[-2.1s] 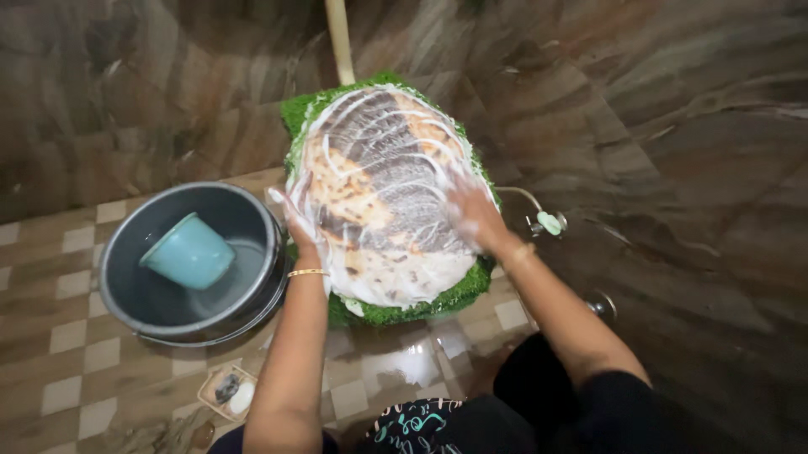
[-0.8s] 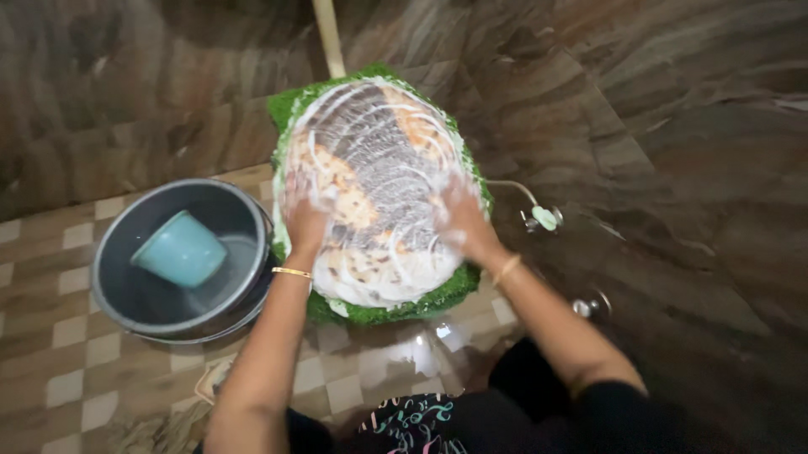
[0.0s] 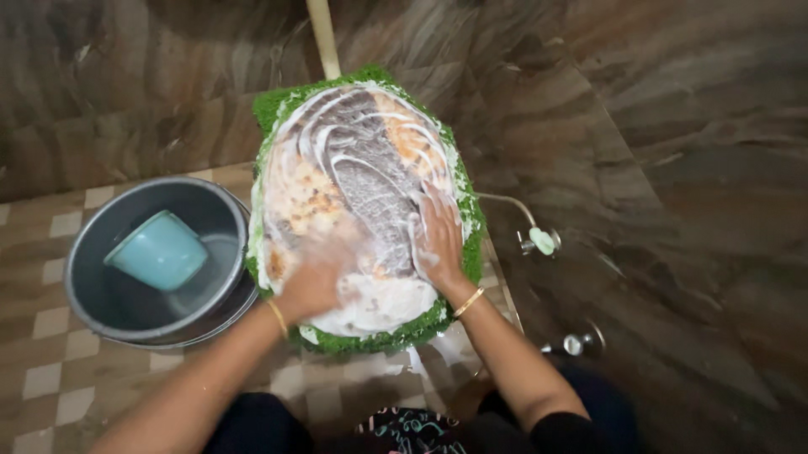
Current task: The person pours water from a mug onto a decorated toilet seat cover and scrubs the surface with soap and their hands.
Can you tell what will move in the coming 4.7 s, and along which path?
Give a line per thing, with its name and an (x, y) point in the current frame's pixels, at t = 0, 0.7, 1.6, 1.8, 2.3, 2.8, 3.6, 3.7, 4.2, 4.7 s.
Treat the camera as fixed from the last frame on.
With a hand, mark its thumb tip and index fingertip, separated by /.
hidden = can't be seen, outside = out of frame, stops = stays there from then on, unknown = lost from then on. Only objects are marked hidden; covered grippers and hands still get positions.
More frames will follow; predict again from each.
left hand: (358, 288)/(361, 241) (382, 286)/(389, 234) (422, 169)/(407, 142) (362, 160)/(349, 124) (381, 182)/(369, 158) (374, 334)/(378, 270) (417, 256)/(413, 214) (391, 216)/(379, 182) (411, 252)/(416, 218) (386, 291)/(392, 258)
right hand: (415, 218)/(418, 195) (443, 210)/(455, 188) (435, 209)/(452, 186) (433, 209)/(451, 186) (447, 207)/(458, 188) (439, 201)/(451, 190) (457, 205)/(465, 193) (453, 204)/(462, 194) (447, 205)/(447, 194) (446, 222)/(440, 216)

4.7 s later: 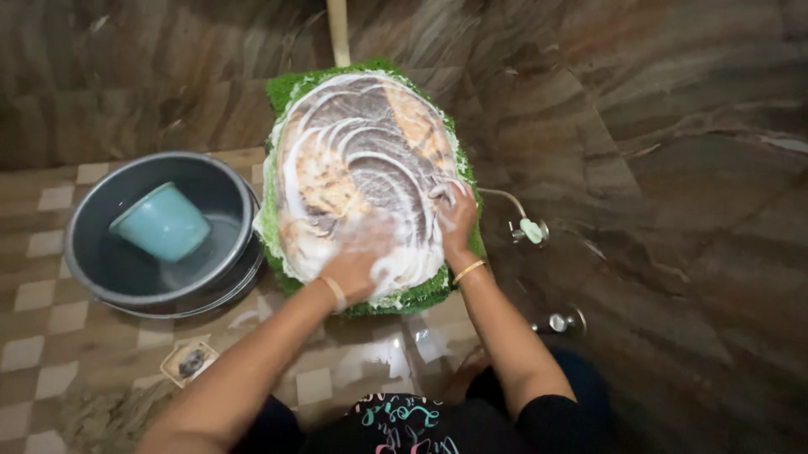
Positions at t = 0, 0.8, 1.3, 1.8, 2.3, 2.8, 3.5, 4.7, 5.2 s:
left hand: (381, 265)/(388, 235) (414, 226)/(416, 210) (366, 192)/(360, 181) (387, 244)/(376, 221) (348, 225)/(340, 191) (341, 210)/(326, 173) (338, 209)/(325, 172) (353, 196)/(333, 175) (359, 200)/(337, 173)
right hand: (441, 200)/(436, 193) (457, 243)/(439, 239) (495, 218)/(453, 210) (414, 200)/(403, 191) (399, 171)/(400, 154) (369, 162)/(365, 143) (342, 139)/(338, 120) (377, 182)/(373, 154) (392, 256)/(390, 229)

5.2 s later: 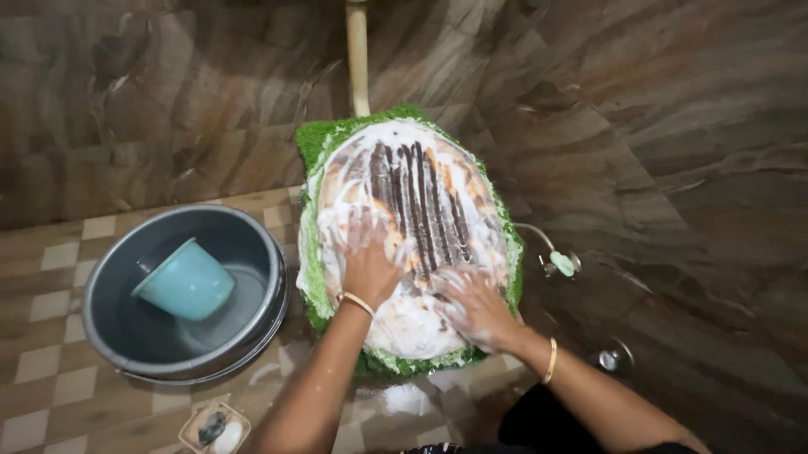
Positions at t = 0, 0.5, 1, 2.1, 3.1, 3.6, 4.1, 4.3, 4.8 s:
left hand: (408, 244)/(382, 216) (412, 252)/(392, 219) (411, 248)/(390, 217) (364, 245)/(354, 225) (361, 252)/(350, 234) (362, 254)/(349, 235) (357, 250)/(340, 232) (359, 241)/(341, 220) (418, 263)/(397, 236)
right hand: (436, 300)/(432, 272) (450, 218)/(448, 200) (448, 183)/(455, 170) (450, 256)/(453, 232) (356, 241)/(349, 226) (373, 155)/(385, 133) (405, 183)/(399, 155) (350, 199)/(347, 180) (462, 238)/(459, 216)

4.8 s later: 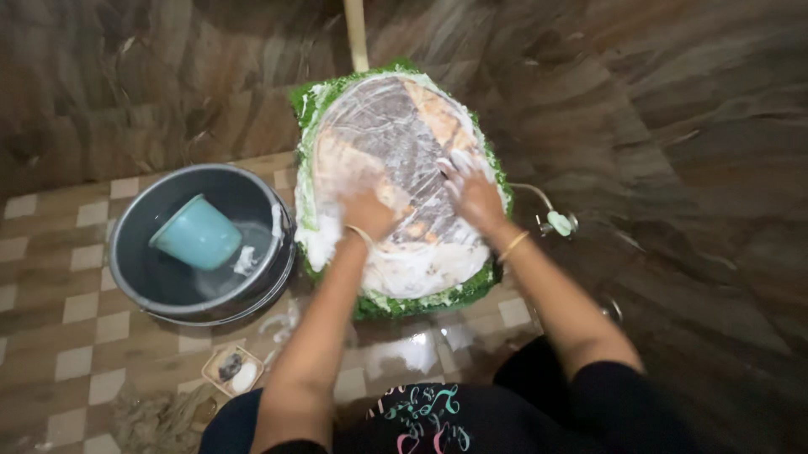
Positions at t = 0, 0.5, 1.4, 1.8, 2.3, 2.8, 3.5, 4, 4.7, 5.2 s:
left hand: (405, 213)/(387, 189) (370, 182)/(360, 166) (406, 242)/(385, 203) (341, 194)/(324, 178) (442, 229)/(430, 210) (446, 292)/(455, 255) (461, 230)/(467, 200) (412, 247)/(428, 218) (431, 244)/(453, 218) (394, 194)/(404, 162)
right hand: (446, 187)/(444, 166) (438, 191)/(436, 175) (442, 192)/(444, 171) (436, 202)/(432, 186) (465, 186)/(449, 181) (526, 201)/(495, 184) (509, 191)/(492, 173) (486, 186)/(473, 185) (496, 188)/(486, 182) (485, 187)/(479, 182)

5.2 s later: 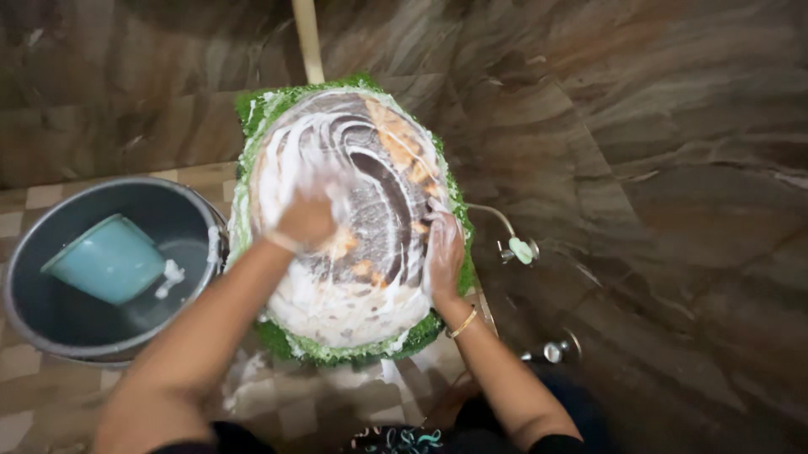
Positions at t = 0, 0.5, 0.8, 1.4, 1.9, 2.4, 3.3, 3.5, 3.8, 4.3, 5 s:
left hand: (343, 221)/(355, 186) (367, 152)/(369, 119) (387, 238)/(406, 210) (363, 228)/(373, 191) (369, 159)/(358, 132) (389, 188)/(362, 169) (348, 220)/(338, 190) (363, 214)/(345, 181) (344, 212)/(333, 211) (348, 205)/(330, 211) (339, 193)/(302, 159)
right hand: (437, 223)/(431, 216) (430, 220)/(437, 210) (431, 217)/(442, 205) (436, 213)/(440, 204) (408, 224)/(434, 200) (419, 218)/(441, 196) (372, 242)/(374, 198) (377, 264)/(377, 228) (362, 166)/(367, 138) (361, 150)/(368, 126) (312, 175)/(319, 156)

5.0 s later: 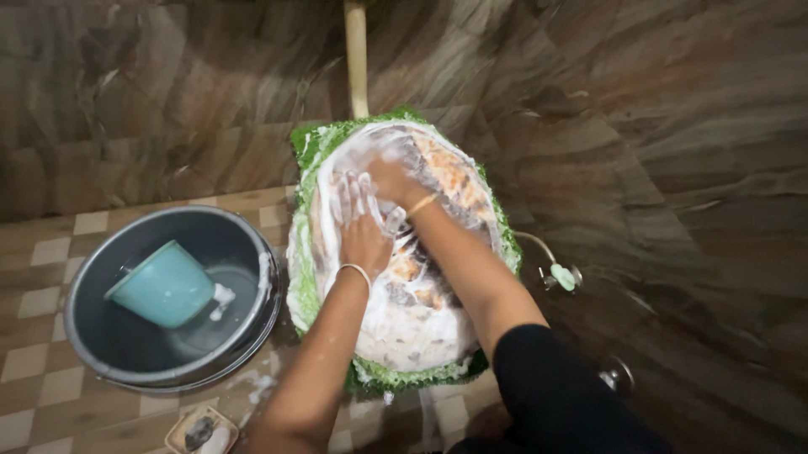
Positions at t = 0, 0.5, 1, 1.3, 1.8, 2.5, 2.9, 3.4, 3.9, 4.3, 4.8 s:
oval brown and orange patterned mat: (404, 243) (403, 238) (410, 272) stops
left hand: (397, 214)/(361, 181) (391, 226)/(369, 220) (380, 216)/(358, 177) (374, 222)/(359, 186) (373, 225)/(363, 186) (385, 214)/(361, 188) (384, 214)/(361, 188) (381, 215)/(358, 189) (393, 218)/(365, 186) (387, 218)/(374, 189) (386, 252)/(387, 217)
right hand: (357, 196)/(363, 178) (410, 144)/(436, 126) (427, 260)/(404, 229) (387, 188)/(382, 163) (435, 196)/(431, 179) (451, 237)/(445, 206) (411, 242)/(408, 202) (399, 262)/(393, 230) (436, 260)/(431, 226) (454, 240)/(459, 211) (457, 237)/(462, 208)

